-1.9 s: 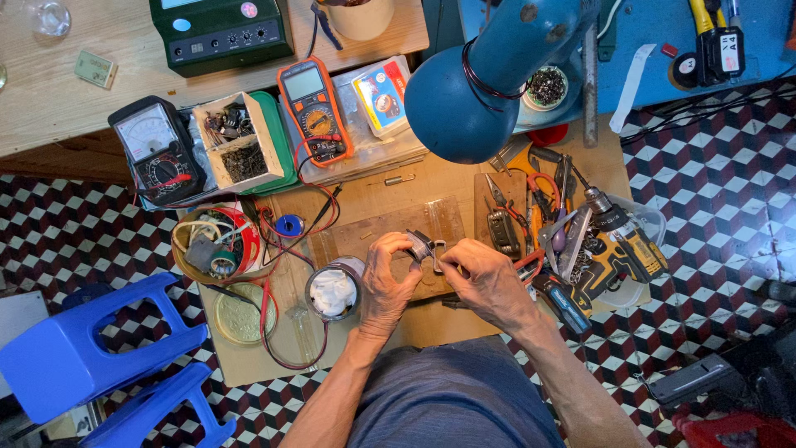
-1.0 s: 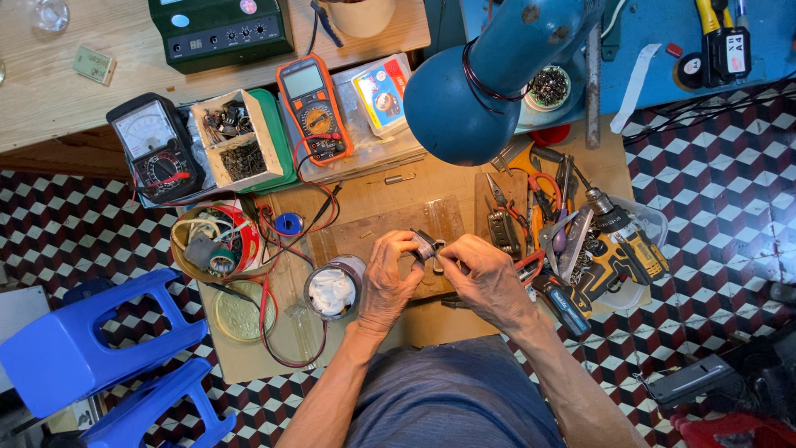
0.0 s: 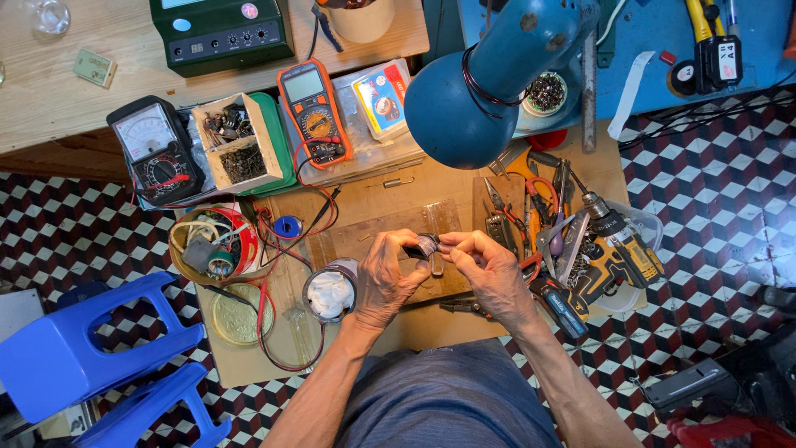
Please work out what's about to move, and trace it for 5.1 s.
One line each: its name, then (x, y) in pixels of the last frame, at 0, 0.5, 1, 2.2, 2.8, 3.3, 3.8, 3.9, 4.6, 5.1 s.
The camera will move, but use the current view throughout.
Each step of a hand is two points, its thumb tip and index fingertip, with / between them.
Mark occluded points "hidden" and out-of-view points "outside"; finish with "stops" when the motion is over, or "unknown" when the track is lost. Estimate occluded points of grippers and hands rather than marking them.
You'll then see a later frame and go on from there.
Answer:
small black transformer bobbin with wire winding: (425, 245) (429, 235) (431, 233) (436, 231) (435, 233) (433, 230) (431, 228) (429, 229) (431, 227) (440, 232)
left hand: (423, 259)/(410, 240) (421, 251)/(418, 235) (426, 245)/(420, 230) (442, 241)/(424, 228) (430, 232)/(428, 223) (431, 231)/(428, 227) (428, 228)/(425, 226) (426, 228)/(424, 224) (428, 233)/(427, 227) (433, 241)/(439, 243)
right hand: (454, 253)/(451, 258) (461, 233)/(447, 235) (450, 236)/(438, 235) (453, 240)/(450, 237) (450, 246)/(450, 242) (449, 244)/(449, 245) (449, 242)/(450, 230) (447, 240)/(443, 239) (446, 239)/(440, 245) (454, 244)/(451, 246)

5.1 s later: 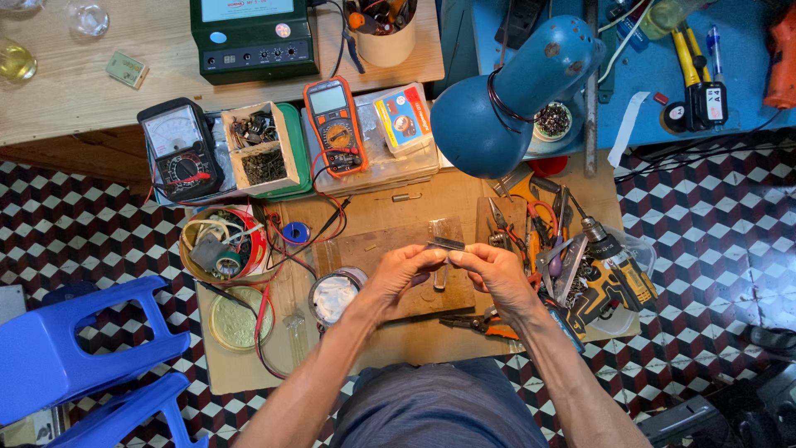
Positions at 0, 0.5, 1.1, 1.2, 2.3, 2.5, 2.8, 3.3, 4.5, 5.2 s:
small black transformer bobbin with wire winding: (444, 246) (445, 248) (445, 249) (445, 249) (438, 248) (427, 259) (421, 262) (417, 250) (416, 236) (422, 236)
left hand: (437, 255)/(442, 257) (437, 254)/(440, 255) (435, 259)/(440, 259) (436, 259)/(444, 259) (410, 255)/(427, 256) (409, 249)/(422, 253) (419, 259)/(423, 267) (405, 247)/(411, 249) (403, 236)/(416, 230) (413, 237)/(427, 229)
right hand: (458, 258)/(454, 261) (455, 256)/(452, 261) (453, 258)/(452, 263) (454, 259)/(452, 261) (446, 263)/(457, 245) (437, 277)/(437, 257) (441, 284)/(430, 263) (443, 274)/(447, 259) (442, 270)/(441, 277) (429, 250)/(431, 231)

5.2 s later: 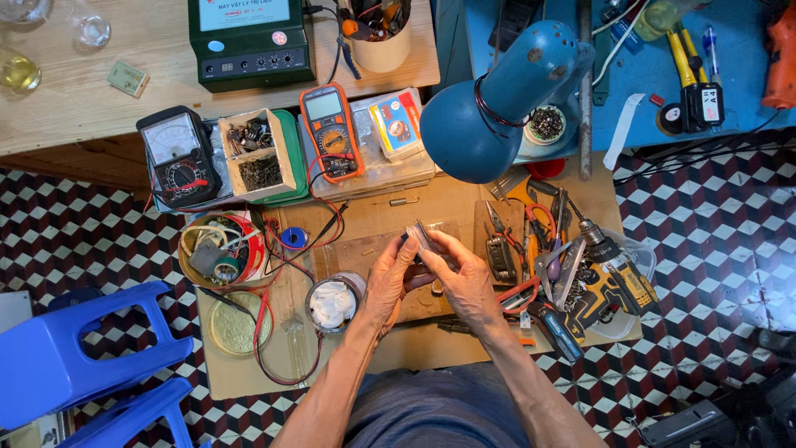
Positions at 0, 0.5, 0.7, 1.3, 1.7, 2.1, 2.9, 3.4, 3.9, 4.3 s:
small black transformer bobbin with wire winding: (419, 240) (422, 247) (422, 251) (419, 255) (422, 258) (424, 254) (428, 261) (434, 249) stops
left hand: (409, 242)/(424, 233) (402, 240)/(425, 244) (401, 243)/(426, 246) (402, 247)/(423, 250) (406, 250)/(427, 253) (406, 250)/(428, 248) (416, 261)/(430, 254) (424, 252)/(436, 247) (429, 257)/(440, 248) (431, 256)/(436, 248)
right hand: (426, 254)/(428, 235) (427, 260)/(433, 237) (424, 264)/(432, 239) (422, 266)/(426, 245) (425, 272)/(432, 252) (425, 265)/(434, 243) (432, 267)/(435, 252) (443, 255)/(434, 246) (451, 256)/(441, 246) (449, 252)/(438, 248)

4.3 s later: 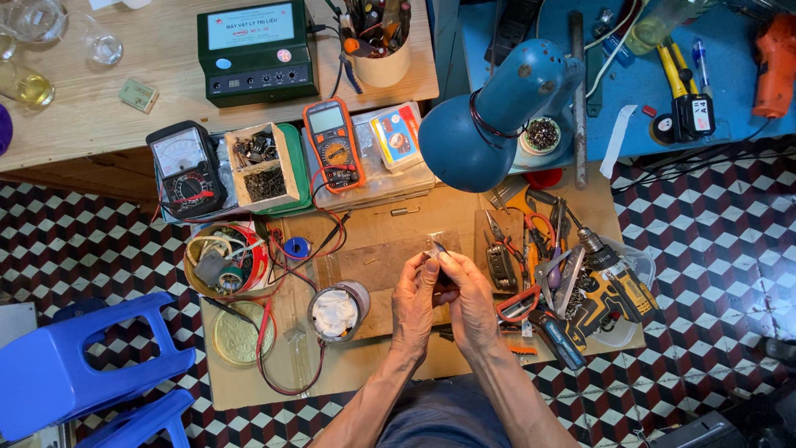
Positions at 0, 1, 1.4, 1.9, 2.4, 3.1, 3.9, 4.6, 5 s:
small black transformer bobbin with wire winding: (437, 255) (437, 257) (435, 258) (433, 258) (432, 255) (414, 247) (427, 243) stops
left hand: (431, 264)/(437, 257) (423, 264)/(435, 256) (420, 262)/(436, 256) (419, 263)/(435, 257) (417, 258)/(433, 255) (394, 245)/(409, 242) (411, 247)/(422, 243) (404, 242)/(419, 241) (420, 238)/(424, 241)
right hand: (450, 261)/(438, 257) (456, 266)/(448, 258) (446, 267)/(440, 259) (443, 268)/(434, 262) (440, 264)/(431, 257) (423, 284)/(429, 252) (428, 272)/(428, 244) (436, 275)/(445, 239) (454, 252)/(450, 235)

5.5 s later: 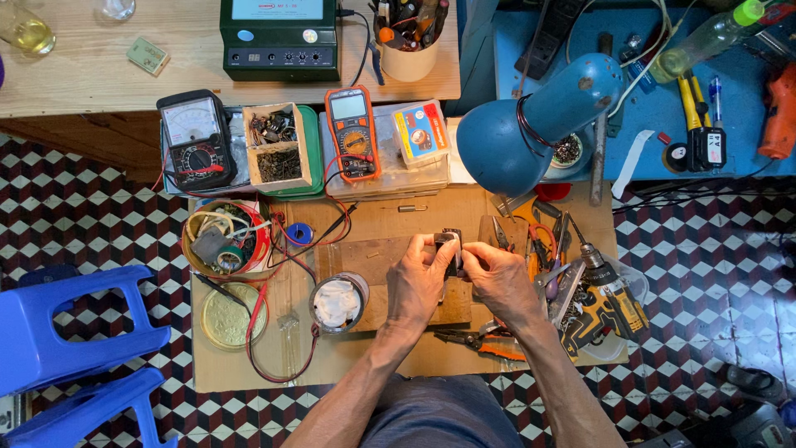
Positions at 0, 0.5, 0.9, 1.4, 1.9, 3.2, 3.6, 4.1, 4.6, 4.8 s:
small black transformer bobbin with wire winding: (448, 250) (450, 252) (452, 254) (440, 251) (441, 244) (418, 249) (426, 246) (436, 244) (429, 231) (431, 230)
left hand: (453, 245)/(443, 247) (456, 251)/(447, 249) (459, 255)/(448, 253) (429, 241)/(433, 245) (429, 240)/(432, 232) (418, 246)/(425, 241) (413, 246)/(425, 237) (428, 248)/(439, 233) (423, 240)/(424, 221) (423, 241)/(425, 222)
right hand: (463, 253)/(456, 249) (464, 258)/(463, 256) (465, 258)/(469, 262) (468, 271)/(471, 256) (454, 260)/(441, 255) (435, 281)/(438, 259) (441, 284)/(444, 265) (450, 283)/(452, 263) (452, 282)/(447, 287) (448, 284)/(446, 286)

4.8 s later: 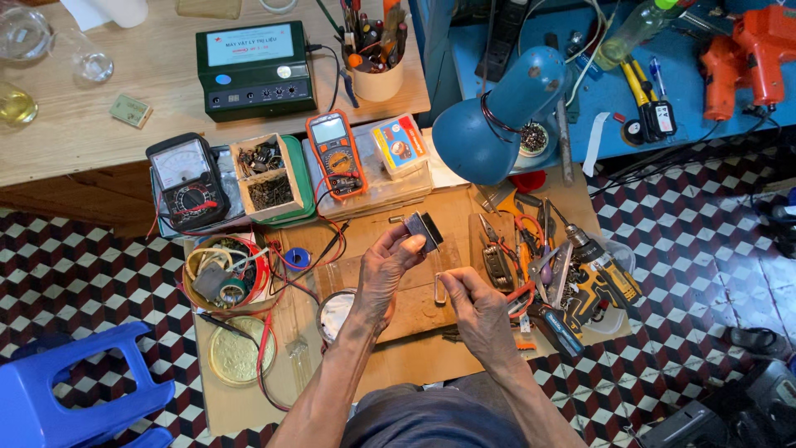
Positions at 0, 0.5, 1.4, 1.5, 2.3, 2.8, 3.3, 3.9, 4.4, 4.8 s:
small black transformer bobbin with wire winding: (423, 231) (426, 233) (432, 256) (426, 270) (432, 296) (429, 292) (430, 287) (423, 274) (412, 262) (408, 259)
left hand: (417, 242)/(416, 225) (422, 242)/(418, 225) (425, 261)/(419, 242) (419, 274)/(417, 254) (426, 308)/(421, 278) (423, 302)/(417, 276) (426, 298)/(419, 274) (423, 284)/(413, 265) (415, 276)/(401, 254) (411, 272)/(400, 254)
right hand: (447, 280)/(446, 282) (453, 276)/(449, 280) (445, 270)/(432, 275) (448, 272)/(438, 278) (443, 255)/(444, 262) (441, 264)/(442, 265) (443, 269)/(447, 271) (448, 261)/(452, 265) (443, 283)/(449, 286) (443, 286)/(449, 292)

